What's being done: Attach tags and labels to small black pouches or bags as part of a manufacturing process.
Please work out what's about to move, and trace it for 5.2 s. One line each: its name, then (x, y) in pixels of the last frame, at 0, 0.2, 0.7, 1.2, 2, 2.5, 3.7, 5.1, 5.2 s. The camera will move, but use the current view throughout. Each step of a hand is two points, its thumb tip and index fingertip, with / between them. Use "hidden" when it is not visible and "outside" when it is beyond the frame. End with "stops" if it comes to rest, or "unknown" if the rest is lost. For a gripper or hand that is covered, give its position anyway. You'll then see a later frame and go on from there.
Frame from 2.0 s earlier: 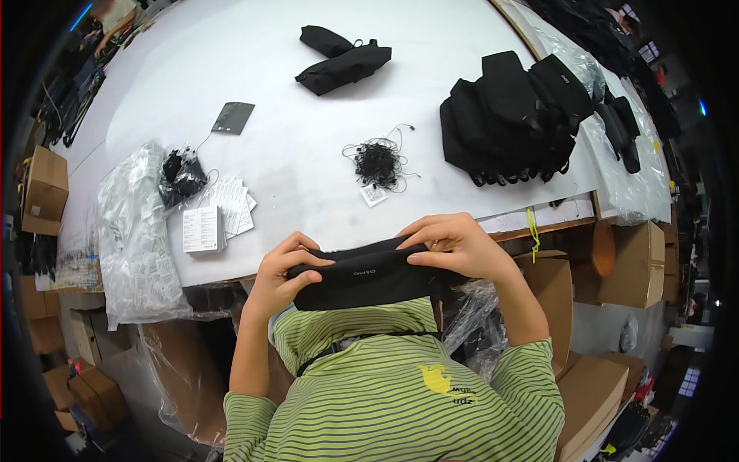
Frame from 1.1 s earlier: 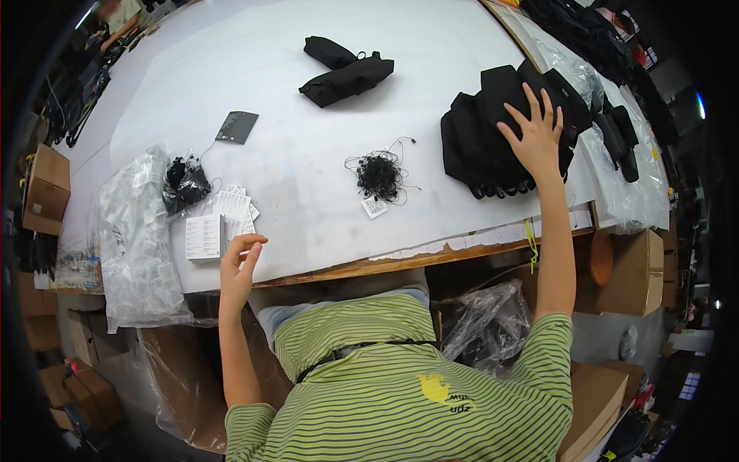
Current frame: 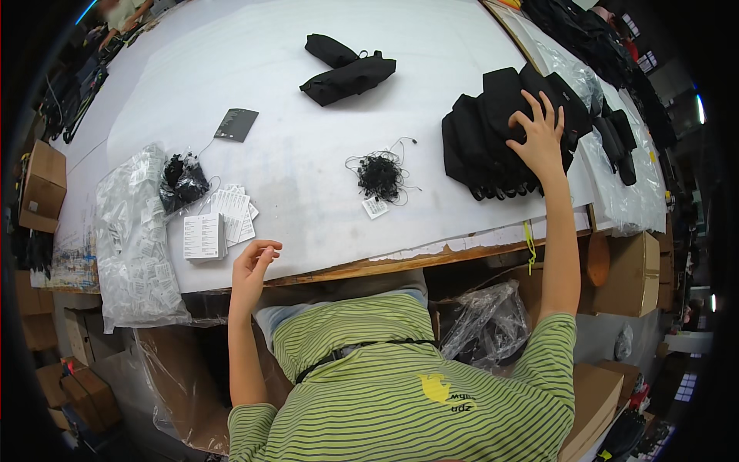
black zip pouch: (349, 79) (349, 79) (349, 79) (349, 79) (349, 79) (349, 79) (349, 79) (319, 169) (319, 168)
black zip pouch: (331, 50) (331, 50) (331, 50) (331, 50) (331, 50) (331, 50) (331, 50) (330, 129) (333, 129)
folded black and white hang tag: (201, 236) (201, 236) (205, 229) (200, 236) (311, 243) (329, 245) (360, 229) (390, 233) (390, 232)
thin black tag string: hidden hidden (416, 192) (418, 144) (358, 185) (347, 216) (377, 204) (396, 205) (395, 203)
left hand: (270, 248)/(278, 248) (258, 245)/(266, 246) (213, 227)/(184, 219) (190, 230)/(179, 235) (323, 231)/(317, 227) (342, 232)/(331, 223) (360, 185)/(359, 183) (312, 158)/(313, 133) (326, 158)/(327, 132)
right hand: (513, 142)/(521, 134) (514, 148)/(523, 145) (420, 195)/(425, 189) (427, 106)/(428, 106) (359, 183)/(362, 163) (353, 220)/(363, 190) (383, 211)/(383, 216) (401, 208)/(400, 212) (401, 208)/(401, 212)

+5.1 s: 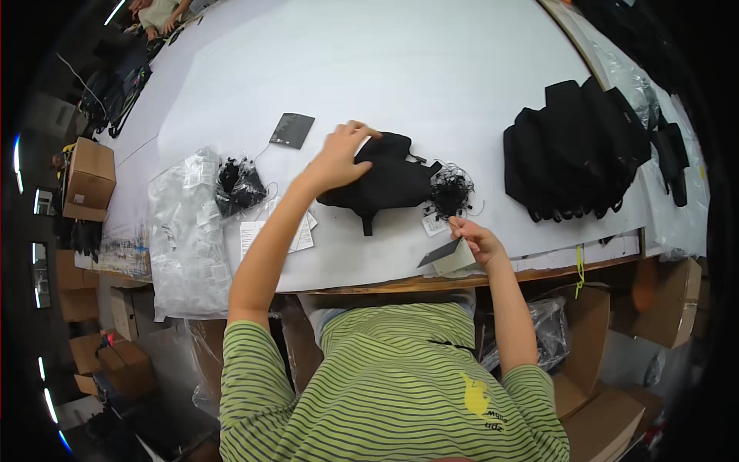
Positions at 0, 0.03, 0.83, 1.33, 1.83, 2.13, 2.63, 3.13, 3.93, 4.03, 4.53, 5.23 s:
black zip pouch: (379, 185) (379, 184) (346, 234) (339, 256) (333, 273) (345, 270) (346, 272) (349, 272) (349, 267) (367, 283) (374, 292) (378, 301)
folded black and white hang tag: (446, 254) (446, 253) (403, 283) (367, 306) (364, 326) (382, 330) (383, 330) (399, 318) (402, 319) (409, 314) (435, 328) (418, 316)
thin black tag string: (454, 224) (453, 222) (402, 258) (364, 295) (360, 304) (365, 304) (382, 302) (386, 305) (394, 306) (403, 300) hidden hidden
left hand: (371, 173)/(372, 147) (386, 174)/(387, 147) (382, 280)/(385, 269) (358, 304)/(355, 299) (353, 309)/(353, 304) (355, 312)/(353, 306) (378, 310)/(374, 308) (380, 311)/(376, 311) (379, 291)/(383, 280) (369, 268)/(381, 256) (358, 288)/(358, 286) (358, 311)/(362, 302)
right hand: (458, 228)/(457, 231) (458, 228)/(458, 231) (405, 271)/(404, 269) (378, 305)/(377, 299) (392, 291)/(393, 282) (375, 309)/(378, 302) (385, 298)/(389, 301) (388, 298)/(394, 299) (395, 302)/(403, 303) (403, 296)/(409, 299) (398, 280)/(398, 275) (416, 307)/(407, 284)

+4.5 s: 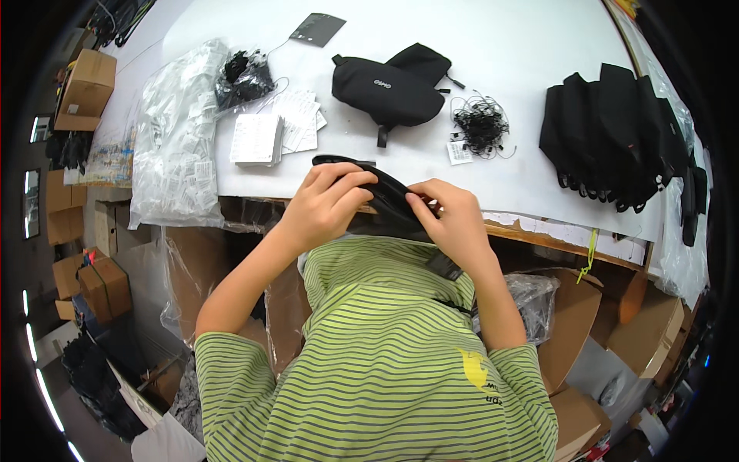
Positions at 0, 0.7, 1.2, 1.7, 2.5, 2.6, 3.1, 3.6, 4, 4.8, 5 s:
black zip pouch: (383, 206) (389, 215) (363, 251) (394, 254) (440, 258) (446, 279) (431, 264) (459, 228) (409, 184) (447, 220) (449, 229)
folded black and white hang tag: (445, 266) (429, 246) (478, 249) (495, 187) hidden hidden hidden hidden hidden hidden hidden
left hand: (362, 200)/(364, 196) (357, 228)/(366, 217) (341, 276)/(337, 267) (378, 278)/(373, 267) (413, 279)/(419, 263) (422, 283)/(431, 269) (456, 154)/(446, 140) (446, 207)/(452, 163) (404, 200)/(411, 177) (447, 234)/(448, 201) (443, 229)/(449, 204)
right hand: (412, 200)/(411, 195) (429, 234)/(422, 205) (464, 267)/(473, 226) (498, 171)/(485, 173) (441, 239)/(456, 240) (434, 262)/(447, 256) (453, 287)/(462, 274) (478, 251)/(484, 240) (452, 233)/(462, 214) (491, 186)/(500, 174) (497, 196)/(500, 184)

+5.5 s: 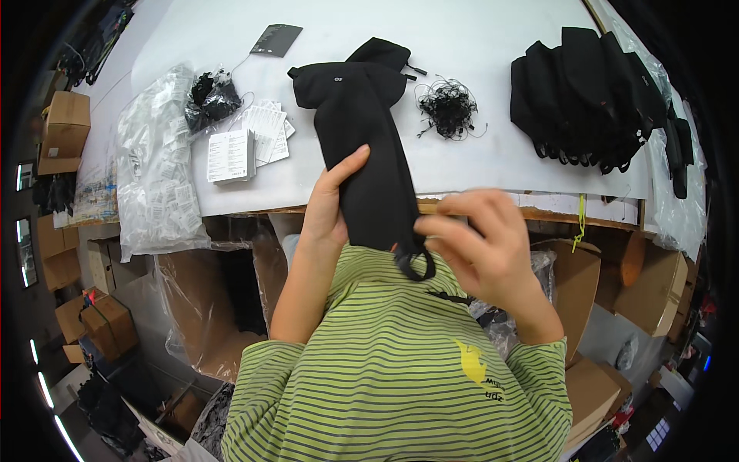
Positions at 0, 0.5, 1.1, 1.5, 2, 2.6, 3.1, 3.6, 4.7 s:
black zip pouch: (367, 167) (409, 200) (612, 66) (642, 81) (638, 76) stops
folded black and white hang tag: (227, 155) (227, 155) (227, 155) (230, 153) (228, 155) (334, 146) (371, 175) (384, 180) (388, 194)
thin black tag string: hidden hidden hidden hidden (476, 131) (499, 93) (457, 120) (407, 158) (389, 179)
left hand: (363, 154)/(380, 151) (366, 193)/(338, 134) (239, 152)/(219, 138) (230, 163)/(206, 154) (216, 165)/(205, 166) (354, 158)/(328, 132) (376, 172)/(368, 166) (385, 182)/(388, 162) (375, 174)/(379, 171)
right hand: (433, 262)/(424, 237) (466, 214)/(468, 170) (650, 132)/(652, 112) (641, 94)/(651, 80) (483, 131)/(489, 131) (526, 60)/(523, 62) (467, 114)/(472, 111) (412, 166)/(416, 161) (397, 192)/(399, 196)

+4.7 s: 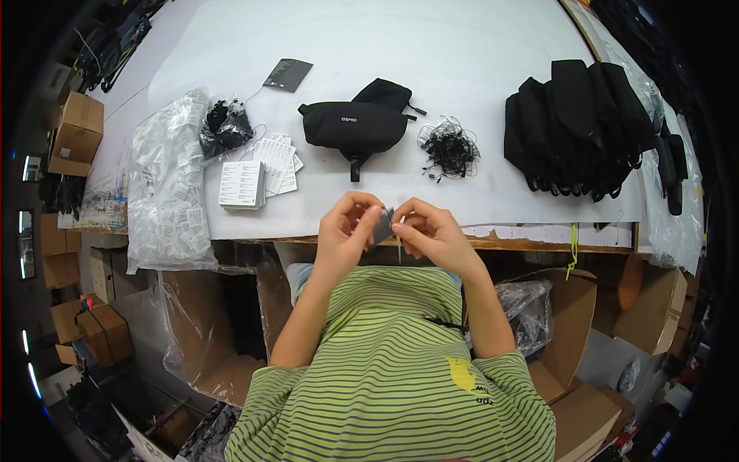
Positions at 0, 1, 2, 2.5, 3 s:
folded black and white hang tag: (387, 228) (392, 243) (407, 240) stops
thin black tag string: (389, 214) (383, 220) (400, 220) (401, 223) (400, 229)
left hand: (376, 209)/(379, 207) (353, 204)/(352, 202) unknown
right hand: (396, 226)/(398, 229) (404, 220)/(408, 215) (405, 214)/(403, 219) (405, 215)/(403, 220) (402, 212)/(407, 203)

